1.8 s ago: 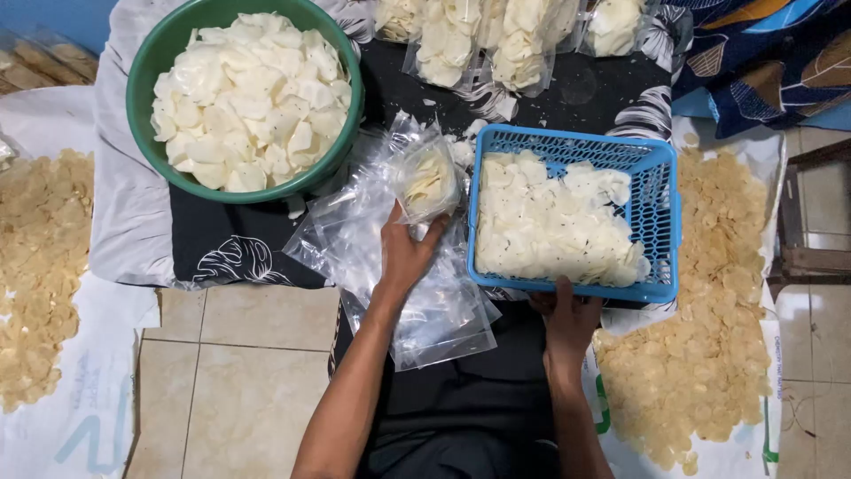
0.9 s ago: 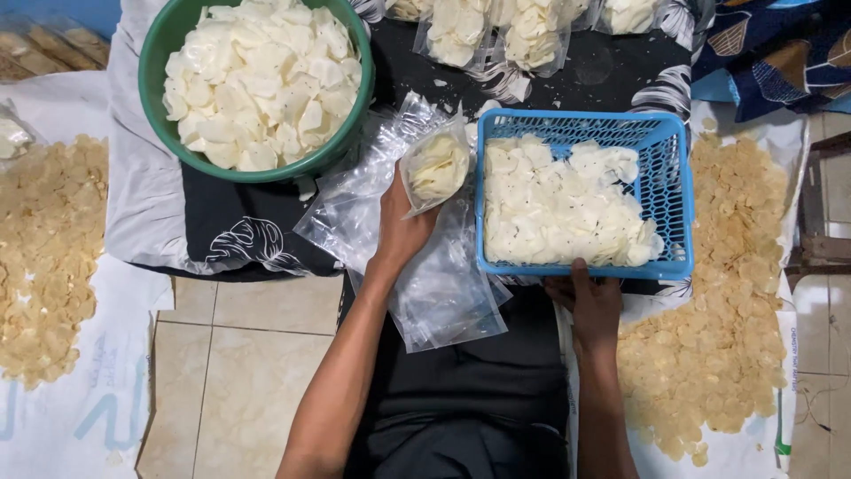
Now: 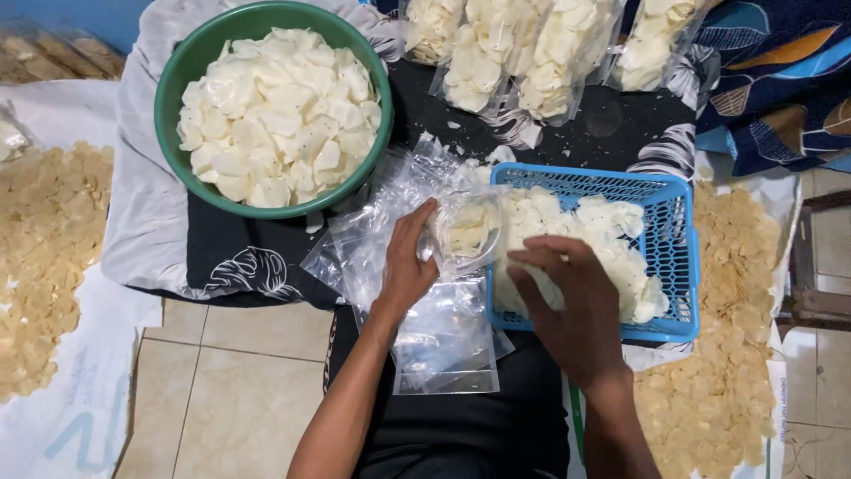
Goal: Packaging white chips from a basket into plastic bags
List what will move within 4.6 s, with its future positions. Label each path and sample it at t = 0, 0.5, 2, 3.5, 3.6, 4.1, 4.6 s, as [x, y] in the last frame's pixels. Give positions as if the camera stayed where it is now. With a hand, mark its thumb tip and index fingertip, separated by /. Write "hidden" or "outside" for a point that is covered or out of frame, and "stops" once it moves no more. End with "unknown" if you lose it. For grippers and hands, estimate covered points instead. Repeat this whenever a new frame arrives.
clear plastic bag full of white chips: [464, 230] [460, 220] [477, 222] [605, 138] [615, 121] [684, 61] [649, 26]
left hand: [427, 254]/[438, 202] [427, 250]/[433, 196] [445, 243]/[444, 200] [520, 189]/[509, 148] [537, 182]/[534, 142] [613, 137]/[620, 75] [481, 205]/[470, 162]
right hand: [512, 265]/[514, 254] [518, 244]/[523, 231] [529, 236]/[531, 229] [502, 216]/[598, 144] [517, 166]/[645, 99] [616, 88]/[676, 72] [593, 89]/[666, 54]

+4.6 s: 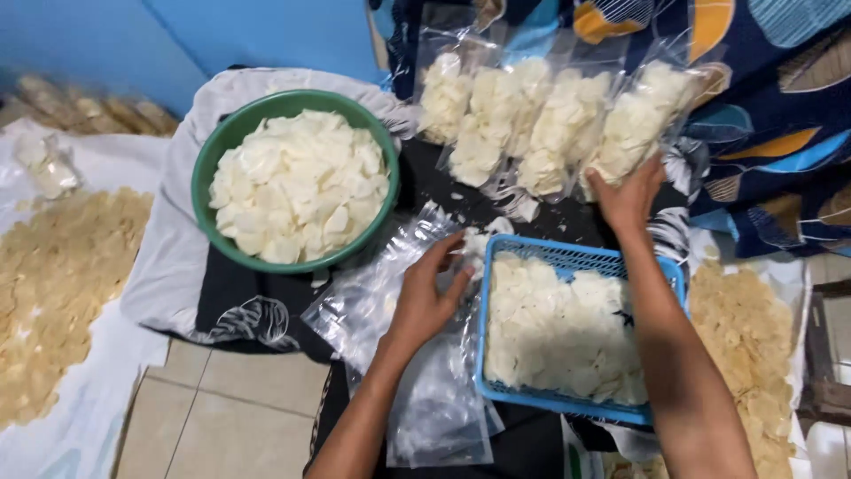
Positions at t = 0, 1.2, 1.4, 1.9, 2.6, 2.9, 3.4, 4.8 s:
clear plastic bag: hidden [400, 313] [390, 319] [415, 348] [489, 308] [490, 304] [512, 306] [543, 307]
left hand: [470, 272]/[464, 233] [396, 330]/[369, 305] [341, 317]/[338, 301] [392, 333]/[399, 314] [499, 360]/[486, 328] [474, 344]/[480, 334] [507, 358]/[506, 350] [531, 398]/[541, 390]
right hand: [589, 174]/[655, 150] [400, 364]/[401, 319] [381, 384]/[383, 331] [490, 349]/[507, 316] [490, 349]/[495, 334] [491, 360]/[497, 325] [533, 343]/[516, 349] [551, 292]/[573, 255]

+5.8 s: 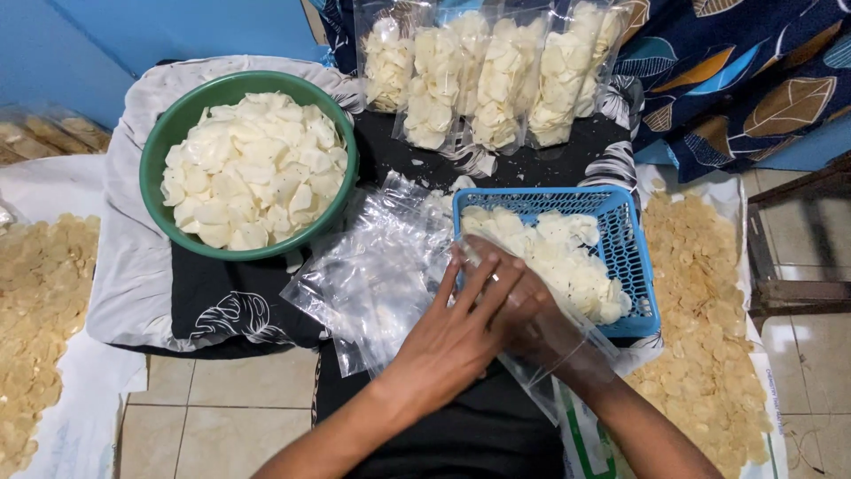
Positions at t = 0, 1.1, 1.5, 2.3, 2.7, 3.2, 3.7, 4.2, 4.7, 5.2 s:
clear plastic bag: [525, 319] [492, 306] [490, 274] [492, 282] [430, 251] [419, 270] [441, 262] [450, 261] [448, 255] [446, 253]
left hand: [495, 340]/[537, 293] [446, 352]/[501, 240] [471, 272]/[463, 227] [469, 319]/[474, 219] [430, 264]/[397, 212] [437, 271]/[387, 235] [446, 276]/[406, 232] [438, 277]/[405, 231] [446, 283]/[408, 232] [443, 271]/[401, 227]
right hand: [497, 283]/[473, 242] [520, 362]/[497, 339] [531, 315]/[502, 281] [526, 344]/[544, 344] [580, 239]/[549, 237] [495, 277]/[501, 235] [515, 296]/[534, 254] [470, 289]/[470, 259] [485, 275]/[483, 283] [538, 260]/[554, 240]

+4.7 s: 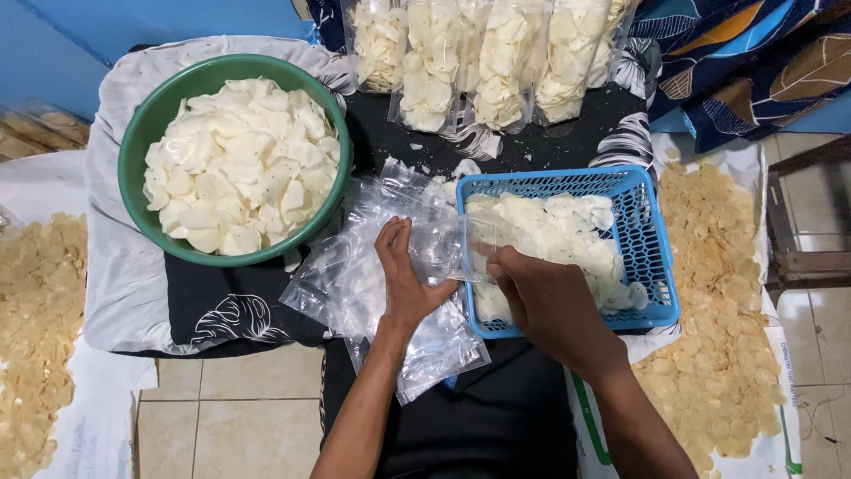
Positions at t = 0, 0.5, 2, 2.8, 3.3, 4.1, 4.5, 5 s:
small bunch of white chips: hidden hidden hidden hidden hidden [565, 242] [537, 239] hidden
right hand: [499, 270]/[497, 277] [554, 245]/[570, 222] [551, 253]/[551, 236] [560, 238]/[562, 225] [533, 206]/[522, 197] [557, 238]/[557, 231] [546, 228]/[558, 224] [520, 242]/[516, 205]

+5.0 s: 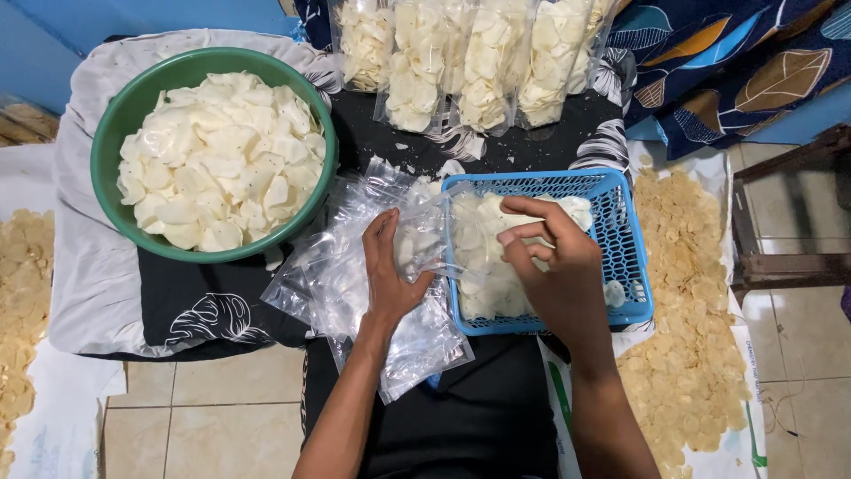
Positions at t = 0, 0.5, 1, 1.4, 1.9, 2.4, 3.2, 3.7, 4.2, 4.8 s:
clear plastic bag: [441, 237] [420, 246] [440, 243] [440, 239] [440, 240] [441, 239] [444, 233] [448, 233] [442, 237] [417, 237]
right hand: [509, 236]/[505, 200] [540, 256]/[554, 239] [522, 253]/[531, 235] [507, 259]/[506, 248] [415, 305]/[412, 295] [424, 319]/[406, 303] [481, 250]/[491, 255] [509, 238]/[510, 235] [532, 231]/[551, 217] [531, 235]/[532, 224]

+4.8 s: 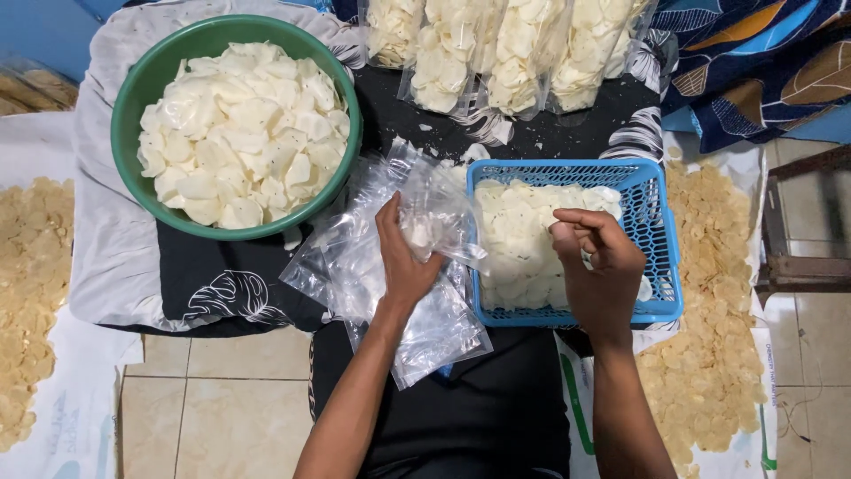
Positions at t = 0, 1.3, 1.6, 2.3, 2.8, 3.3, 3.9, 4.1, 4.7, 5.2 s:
clear plastic bag: [435, 224] [456, 228] [459, 226] [462, 228] [461, 228] [434, 228] [444, 225] [444, 225] [457, 228] [457, 230]
small bunch of white chips: hidden [573, 225] [583, 222] [513, 213] hidden hidden hidden hidden hidden hidden
small bunch of white chips: hidden hidden hidden hidden hidden hidden hidden hidden [561, 233] [521, 244]
left hand: [452, 238]/[401, 191] [462, 242]/[416, 193] [462, 243]/[420, 194] [464, 247]/[420, 195] [459, 249]/[418, 196] [452, 243]/[403, 196] [454, 246]/[409, 196] [457, 245]/[411, 198] stops
right hand: [557, 227]/[558, 215] [586, 227]/[584, 212] [603, 225]/[615, 215] [522, 229]/[524, 194] [536, 227]/[531, 193] [542, 282]/[576, 236] [566, 232]/[557, 215] [530, 249]/[531, 217] [580, 232]/[579, 224] [544, 224]/[531, 209]

